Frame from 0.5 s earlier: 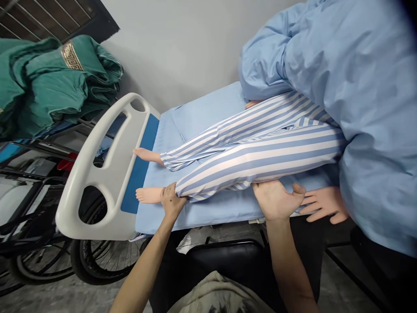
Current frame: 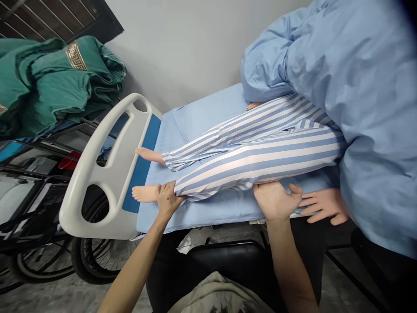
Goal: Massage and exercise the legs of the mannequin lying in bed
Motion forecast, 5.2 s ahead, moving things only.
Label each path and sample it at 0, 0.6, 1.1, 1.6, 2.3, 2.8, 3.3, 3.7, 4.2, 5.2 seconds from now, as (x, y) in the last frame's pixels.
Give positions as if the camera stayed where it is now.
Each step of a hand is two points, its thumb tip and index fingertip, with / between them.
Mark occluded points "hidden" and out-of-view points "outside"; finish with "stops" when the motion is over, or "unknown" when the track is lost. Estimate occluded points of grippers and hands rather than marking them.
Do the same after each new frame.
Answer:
mannequin leg in striped pajamas: (241, 167) (228, 174) (230, 175) (237, 164) (242, 157) (241, 160) (235, 165) (225, 169) (207, 180) (210, 182)
left hand: (182, 193)/(177, 183) (161, 193)/(159, 185) (164, 195)/(163, 186) (172, 191)/(168, 180) (198, 188)/(194, 176) (198, 188)/(195, 177) (195, 188)/(194, 177) (186, 190)/(188, 178) (165, 192)/(171, 179) (169, 195)/(172, 186)
right hand: (291, 182)/(278, 167) (261, 180)/(256, 169) (261, 182)/(257, 170) (297, 174)/(280, 160) (317, 168)/(297, 152) (312, 168)/(293, 152) (301, 167)/(287, 155) (296, 169)/(283, 158) (277, 172)/(263, 164) (262, 178)/(257, 173)

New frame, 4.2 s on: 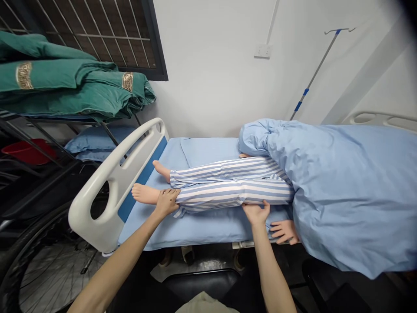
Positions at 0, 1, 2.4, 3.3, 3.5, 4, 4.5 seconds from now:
mannequin leg in striped pajamas: (225, 194) (220, 198) (215, 202) (206, 202) stops
left hand: (175, 202)/(181, 193) (170, 208)/(174, 201) (158, 217)/(160, 216) (154, 219)/(157, 220) (154, 219)/(158, 221) (159, 221)/(160, 220) (159, 221)/(160, 220)
right hand: (263, 200)/(255, 193) (251, 204)/(248, 201) (245, 208)/(242, 202) (237, 214)/(238, 215) (201, 205)/(201, 203) (164, 179)/(167, 170) (170, 190)/(174, 183)

